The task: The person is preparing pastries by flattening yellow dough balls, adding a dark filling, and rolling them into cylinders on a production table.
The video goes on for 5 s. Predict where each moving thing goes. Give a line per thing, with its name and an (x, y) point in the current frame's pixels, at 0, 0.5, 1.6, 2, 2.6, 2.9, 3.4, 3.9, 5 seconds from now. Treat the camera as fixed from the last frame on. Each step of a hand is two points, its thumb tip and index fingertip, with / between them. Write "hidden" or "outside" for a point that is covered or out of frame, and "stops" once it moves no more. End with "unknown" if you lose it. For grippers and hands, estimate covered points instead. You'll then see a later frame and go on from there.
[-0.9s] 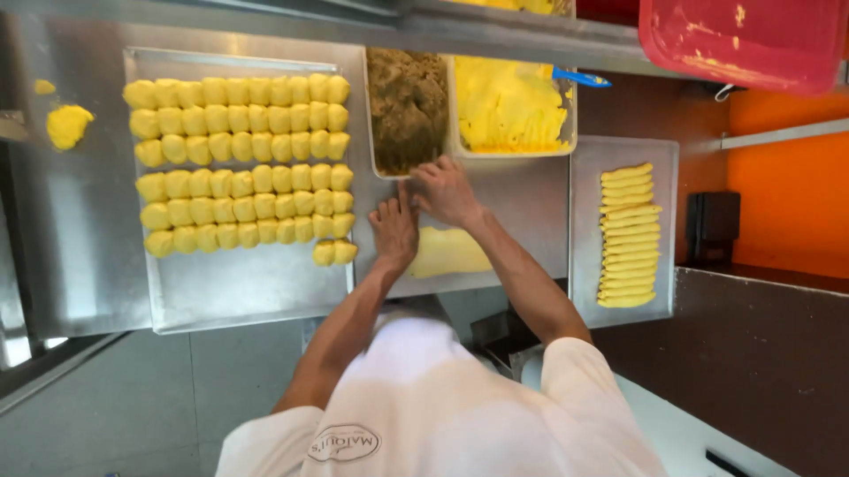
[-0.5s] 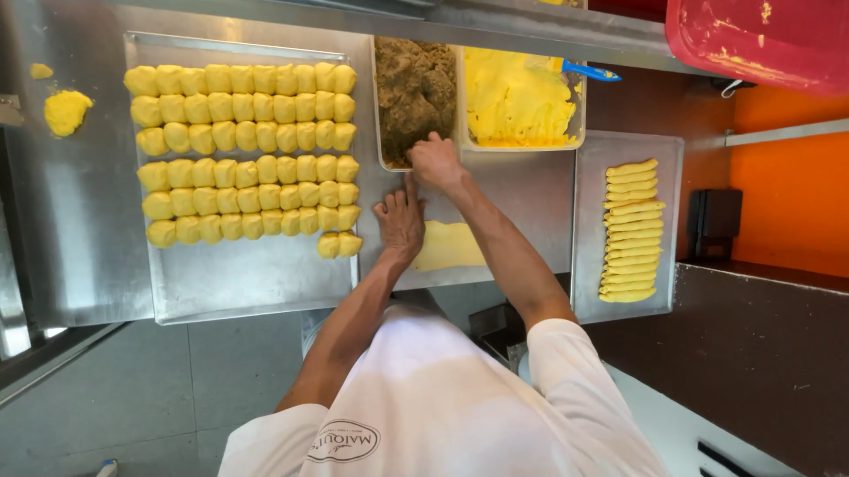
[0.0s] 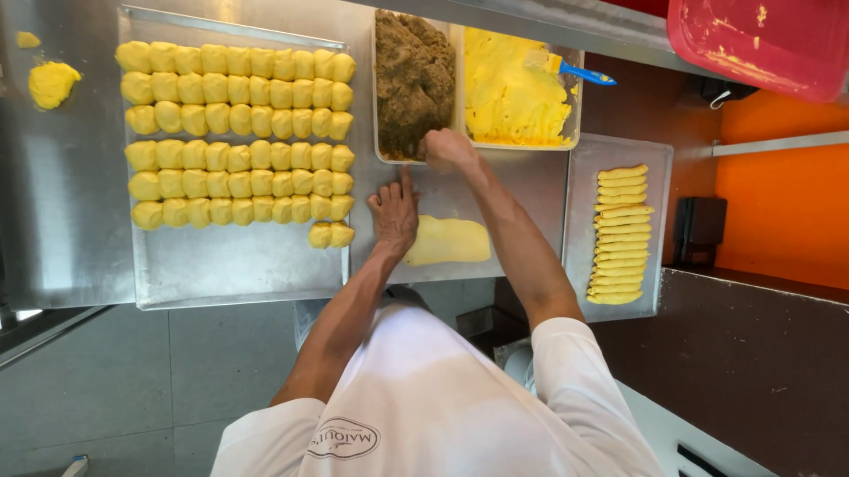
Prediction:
left hand: (417, 195)/(405, 167) (359, 219)/(366, 203) (320, 321)/(322, 308) (285, 265)/(294, 254) (300, 259)/(306, 249) (379, 252)/(381, 243) (395, 263)/(396, 251) (391, 262)/(396, 253) (392, 298)/(388, 284)
right hand: (428, 156)/(423, 154) (448, 254)/(436, 232) (483, 257)/(479, 238) (415, 264)/(438, 245) (410, 241)/(419, 222) (447, 239)/(429, 227) (474, 233)/(467, 226) (444, 264)/(460, 241) (449, 170)/(446, 172)

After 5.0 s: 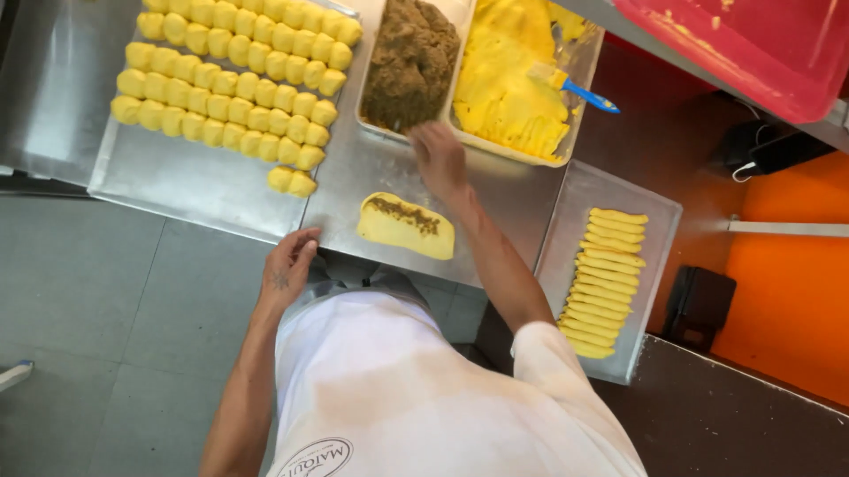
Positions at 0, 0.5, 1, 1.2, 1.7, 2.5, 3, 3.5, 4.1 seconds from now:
left hand: (314, 242)/(318, 230) (239, 207)/(250, 199) (308, 225)/(317, 218) (361, 267)/(369, 259) (356, 322)/(363, 310) (354, 227)/(362, 221) (329, 231)/(340, 226) (319, 246)/(328, 242) (371, 204)/(377, 192)
right hand: (412, 137)/(409, 138) (378, 114)/(360, 113) (445, 252)/(443, 228) (447, 260)/(450, 235) (458, 256)/(459, 237) (396, 244)/(429, 228) (403, 231)/(421, 208) (420, 251)/(449, 233) (368, 248)/(401, 224)

